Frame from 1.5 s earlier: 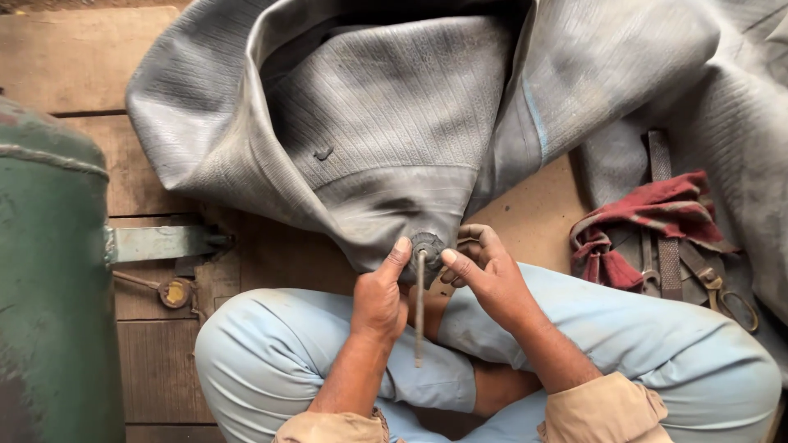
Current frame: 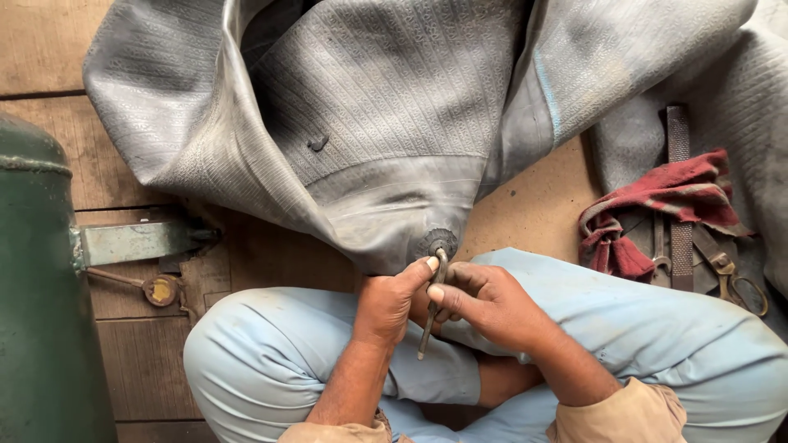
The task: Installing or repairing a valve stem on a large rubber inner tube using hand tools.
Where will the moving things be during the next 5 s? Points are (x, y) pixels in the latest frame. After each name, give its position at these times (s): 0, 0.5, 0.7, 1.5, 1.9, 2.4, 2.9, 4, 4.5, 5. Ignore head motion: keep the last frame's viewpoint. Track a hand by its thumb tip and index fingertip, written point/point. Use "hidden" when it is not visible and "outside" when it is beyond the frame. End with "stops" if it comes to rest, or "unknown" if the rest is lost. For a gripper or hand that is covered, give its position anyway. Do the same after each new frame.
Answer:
grey rubber inner tube with valve stem: (388, 105) (394, 102) (394, 101) (394, 104) (396, 107) (389, 120) (398, 110) (356, 58) (378, 13) (403, 11)
left hand: (431, 262)/(434, 253) (423, 245)/(422, 237) (421, 248)/(421, 235) (427, 259)/(427, 247) (419, 254)/(424, 249) (414, 271)/(422, 264) (388, 249)/(404, 247) (344, 174)/(362, 174) (216, 147)/(251, 135) (384, 171)/(416, 175)
right hand: (436, 292)/(430, 295) (415, 314)/(423, 318) (437, 301)/(443, 307) (446, 254)/(454, 253) (436, 249)/(447, 253) (520, 317)/(659, 281) outside (687, 163)/(687, 143) (636, 51)/(656, 47) outside

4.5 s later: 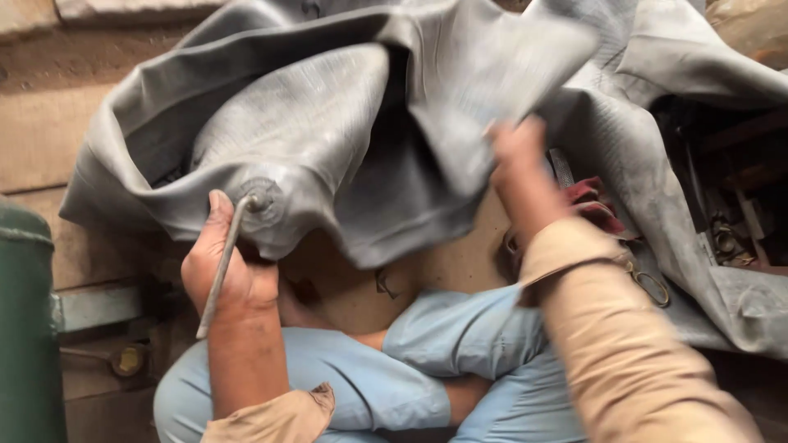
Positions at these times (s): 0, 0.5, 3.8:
grey rubber inner tube with valve stem: (314, 117) (330, 114) (396, 54)
left hand: (213, 197)/(235, 190) (332, 216)/(358, 219) (334, 39)/(374, 41)
right hand: (494, 123)/(508, 119) (693, 5)/outside outside

